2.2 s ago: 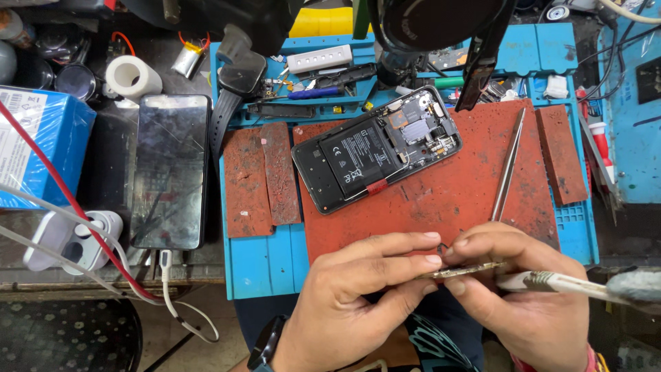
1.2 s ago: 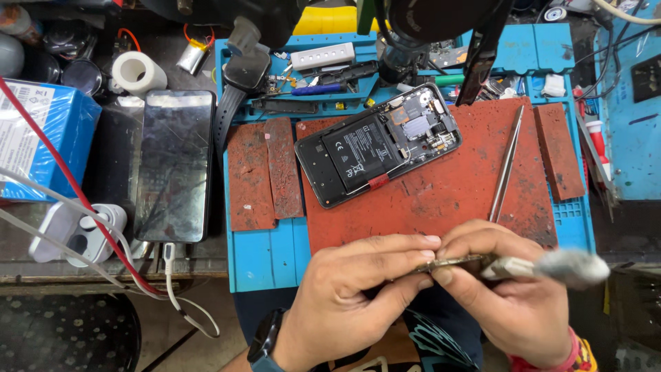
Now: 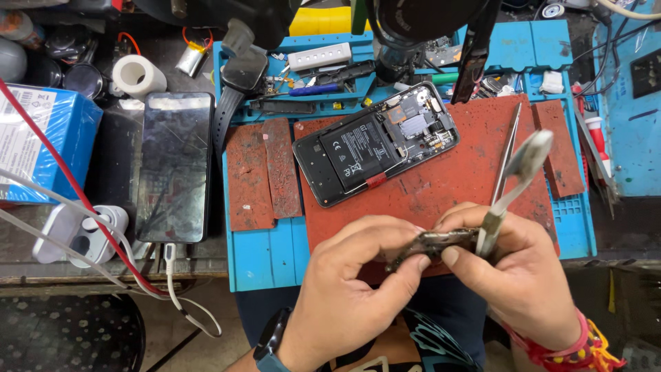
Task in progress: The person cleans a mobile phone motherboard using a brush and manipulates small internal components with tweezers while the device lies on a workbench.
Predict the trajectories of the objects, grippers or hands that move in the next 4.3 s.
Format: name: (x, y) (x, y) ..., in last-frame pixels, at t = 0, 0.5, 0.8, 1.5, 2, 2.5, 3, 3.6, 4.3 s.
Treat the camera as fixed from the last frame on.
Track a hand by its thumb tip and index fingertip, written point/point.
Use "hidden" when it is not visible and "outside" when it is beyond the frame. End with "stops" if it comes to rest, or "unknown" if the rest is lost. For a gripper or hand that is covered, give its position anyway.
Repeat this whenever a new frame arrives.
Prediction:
phone motherboard: (434, 243) (427, 245) (427, 240) (424, 235) (419, 239) (438, 238) (438, 226) (433, 225) (429, 226)
white toothbrush: (492, 221) (485, 218) (491, 216) (491, 204) (507, 191) (604, 222) (544, 282) (472, 267) (463, 260)
left hand: (420, 266)/(417, 245) (418, 266)/(413, 245) (414, 261)/(407, 238) (404, 255)/(399, 205) (398, 257)/(400, 227) (422, 274)/(435, 247) (450, 263)/(438, 242) (450, 264)/(436, 233) (448, 264)/(432, 233)
right hand: (448, 254)/(439, 239) (442, 253)/(433, 242) (453, 247)/(439, 224) (449, 241)/(434, 201) (475, 235)/(459, 194) (613, 257)/(571, 206) (570, 312)/(564, 271) (502, 326)/(472, 266) (498, 324)/(466, 265)

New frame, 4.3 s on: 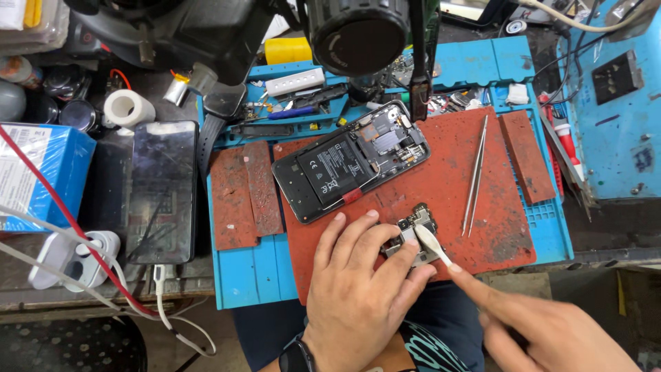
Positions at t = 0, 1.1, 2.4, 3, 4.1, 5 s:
phone motherboard: (410, 238) (423, 240) stops
white toothbrush: (452, 268) (526, 146) stops
metal tweezers: (475, 175) (472, 170) (531, 246) (521, 258) (524, 261) (515, 269)
left hand: (429, 273)/(412, 244) (412, 276)/(417, 252) (442, 271)/(422, 233) (439, 272)/(421, 232) stops
right hand: (492, 330)/(459, 272) (465, 199)/(482, 167) (488, 245)/(512, 243) (472, 243)/(487, 240) (469, 243)/(487, 238) (462, 243)/(471, 240)

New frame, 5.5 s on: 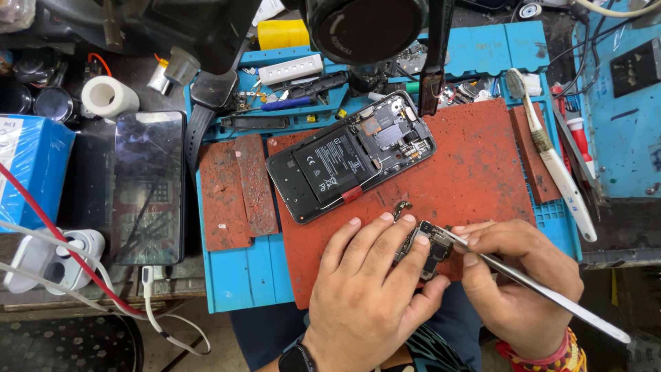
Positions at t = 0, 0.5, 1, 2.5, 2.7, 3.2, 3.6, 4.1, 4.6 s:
white toothbrush: (545, 148) (545, 148) (545, 148) (545, 148) (545, 148) (545, 148) (545, 148) (545, 148) (569, 143)
metal tweezers: (532, 283) (532, 285) (534, 285) (532, 281) (533, 281) (537, 280) (582, 265) (479, 207) (479, 207)
right hand: (467, 248)/(476, 242) (467, 247)/(477, 243) (468, 247)/(478, 243) (465, 245)/(475, 241) (465, 245)/(476, 242) (470, 247)/(479, 245) (531, 243)/(516, 230) (510, 214)/(516, 181) (562, 196)/(588, 169)

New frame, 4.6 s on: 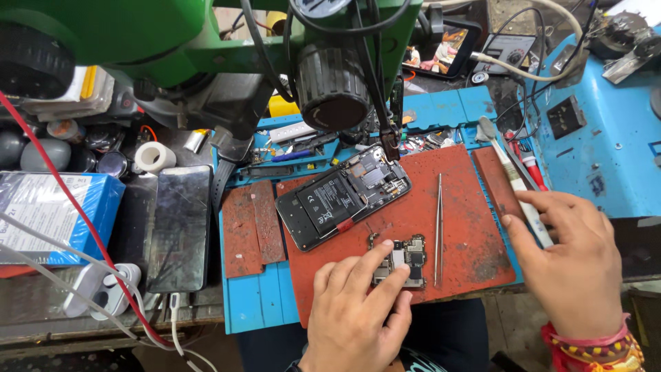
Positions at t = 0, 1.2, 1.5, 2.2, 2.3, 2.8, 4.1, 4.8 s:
phone motherboard: (401, 259) (401, 259) (399, 257) (397, 258) (396, 258) (395, 259) (388, 255) (390, 255)
white toothbrush: (514, 180) (465, 314) (456, 309) (445, 310) (446, 310) (456, 315) (455, 315) (462, 317)
left hand: (406, 300)/(404, 270) (410, 292)/(397, 257) (410, 289)/(397, 256) (407, 289)/(395, 257) (408, 289)/(395, 257) (406, 288)/(393, 257) stops
right hand: (507, 221)/(523, 199) (489, 340)/(483, 310) (476, 339)/(466, 304) (455, 345)/(439, 293) (458, 348)/(438, 292) (460, 342)/(445, 291) (468, 350)/(454, 301) (468, 352)/(445, 302)

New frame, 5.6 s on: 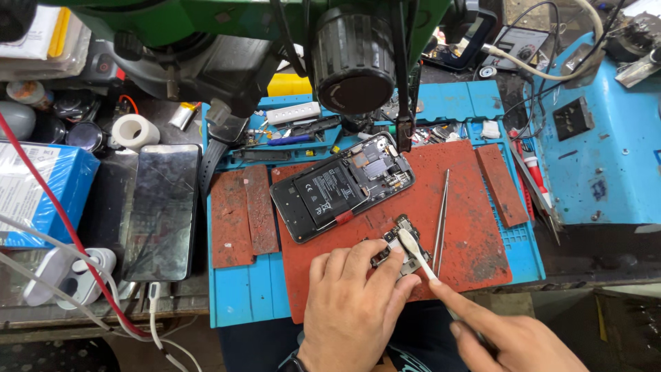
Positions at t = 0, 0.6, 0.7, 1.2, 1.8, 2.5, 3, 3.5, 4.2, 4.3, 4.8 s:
white toothbrush: (446, 300) (448, 297) (456, 304) (451, 291) (449, 294) (452, 297) (490, 273) (522, 233) (498, 175) stops
metal tweezers: (441, 223) (441, 223) (441, 223) (441, 223) (441, 223) (441, 223) (441, 223) (441, 223) (455, 217) (454, 217) (475, 218)
left hand: (413, 286)/(398, 252) (415, 287)/(399, 252) (416, 287)/(399, 252) (417, 287)/(400, 254) (415, 287)/(398, 252) (416, 286)/(399, 251) (417, 287)/(401, 252) (420, 295)/(408, 261) stops
right hand: (468, 343)/(451, 294) (471, 340)/(451, 289) (470, 341)/(447, 292) (471, 331)/(452, 282) (465, 332)/(448, 280) (467, 333)/(449, 279) (490, 304)/(489, 251) (500, 259)/(524, 211) (457, 247)/(466, 212) (451, 246)/(461, 212) (470, 244)/(477, 224)

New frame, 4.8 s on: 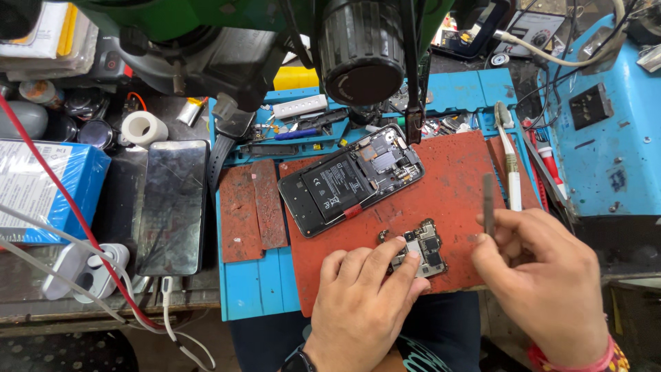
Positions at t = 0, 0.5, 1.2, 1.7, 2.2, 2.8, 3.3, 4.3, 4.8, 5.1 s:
metal tweezers: (489, 212) (537, 263) (492, 271) (491, 273) stops
right hand: (482, 238)/(490, 218) (466, 244)/(480, 242) (441, 256)/(461, 260) (439, 256)/(461, 262) stops

